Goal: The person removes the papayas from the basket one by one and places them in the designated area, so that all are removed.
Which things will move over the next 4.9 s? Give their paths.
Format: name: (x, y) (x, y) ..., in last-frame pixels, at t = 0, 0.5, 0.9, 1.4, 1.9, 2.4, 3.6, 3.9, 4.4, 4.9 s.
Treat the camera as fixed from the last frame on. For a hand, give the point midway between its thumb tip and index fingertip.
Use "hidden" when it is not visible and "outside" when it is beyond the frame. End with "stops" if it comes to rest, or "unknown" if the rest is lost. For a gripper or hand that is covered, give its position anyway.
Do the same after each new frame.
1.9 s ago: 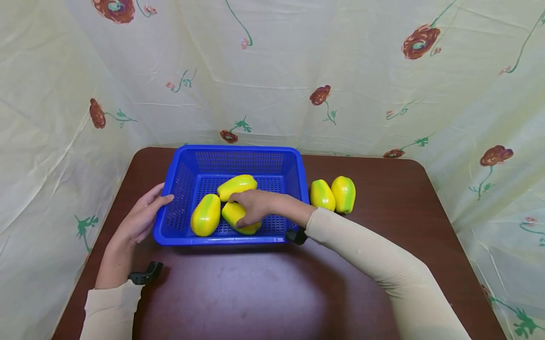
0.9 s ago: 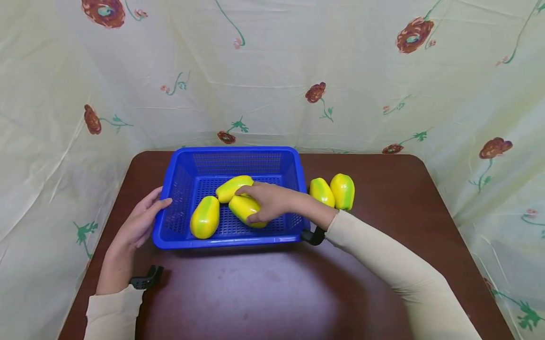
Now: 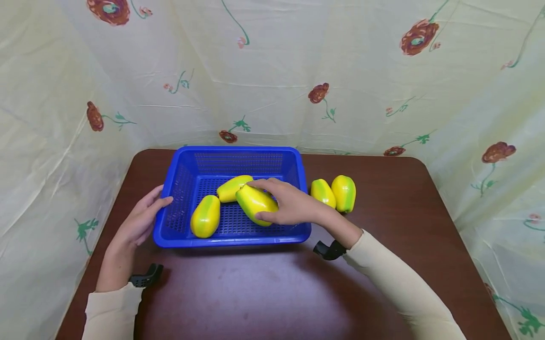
yellow-green papaya: (257, 205) (261, 200) (268, 200) (283, 194) (302, 191) (321, 190) (361, 189) (364, 190) (372, 194) (372, 198)
right hand: (250, 201) (256, 196) (265, 194) (282, 190) (303, 185) (324, 185) (365, 183) (369, 185) (378, 189) (376, 191)

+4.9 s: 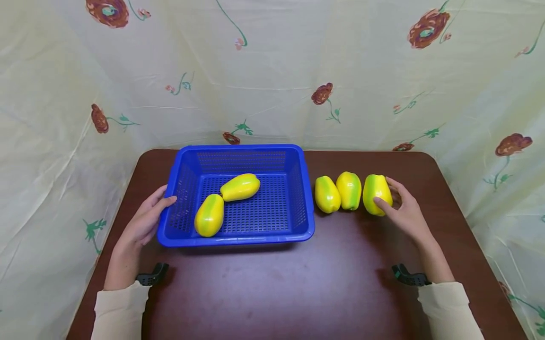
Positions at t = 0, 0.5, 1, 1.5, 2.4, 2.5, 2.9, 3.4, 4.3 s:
right hand: (382, 188) (381, 189) (378, 189) (377, 189) (379, 187) (380, 187) (379, 184) (374, 181) (356, 181)

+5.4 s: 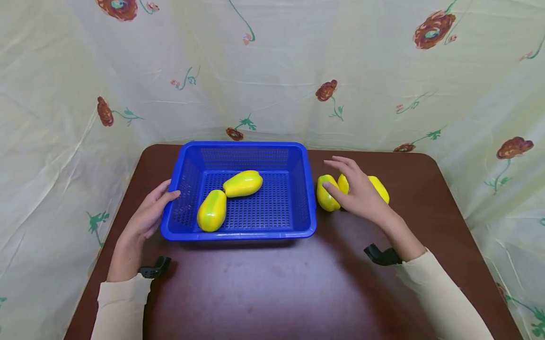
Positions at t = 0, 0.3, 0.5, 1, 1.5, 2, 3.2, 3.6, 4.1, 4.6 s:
right hand: (324, 175) (313, 176) (305, 176) (290, 176) (278, 176) (268, 177) (248, 182) (237, 184) (233, 186) (232, 187)

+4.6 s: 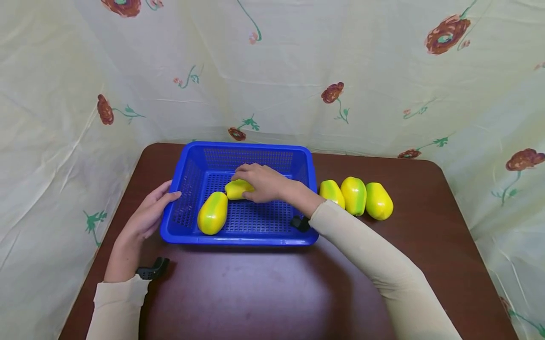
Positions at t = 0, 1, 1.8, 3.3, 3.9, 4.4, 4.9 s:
yellow-green papaya: (244, 189) (244, 189) (248, 188) (269, 189) (288, 190) (307, 196) (324, 200)
right hand: (234, 189) (238, 187) (240, 185) (263, 186) (286, 187) (308, 192) (326, 197)

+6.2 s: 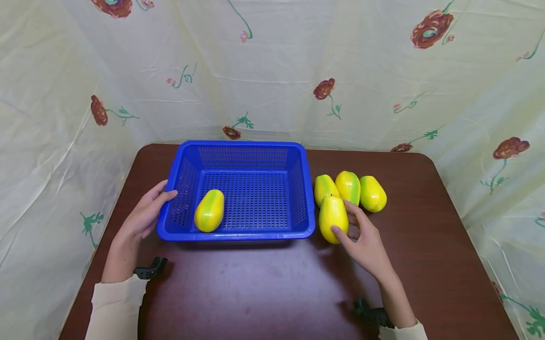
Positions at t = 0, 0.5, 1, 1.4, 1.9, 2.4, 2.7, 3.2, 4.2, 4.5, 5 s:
yellow-green papaya: (333, 218) (333, 228) (332, 234) (333, 234) (334, 232) (336, 231) (340, 231) (345, 231) stops
right hand: (337, 216) (336, 225) (334, 229) (338, 227) (339, 225) (339, 226) (342, 226) (348, 225) (342, 206) (336, 203) (319, 196)

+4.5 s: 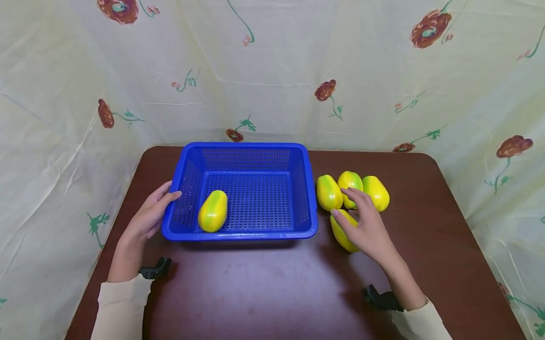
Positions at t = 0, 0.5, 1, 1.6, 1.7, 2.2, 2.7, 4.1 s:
right hand: (338, 203) (320, 195) (298, 186) (267, 186) (264, 187) (247, 195) (229, 196) (205, 202)

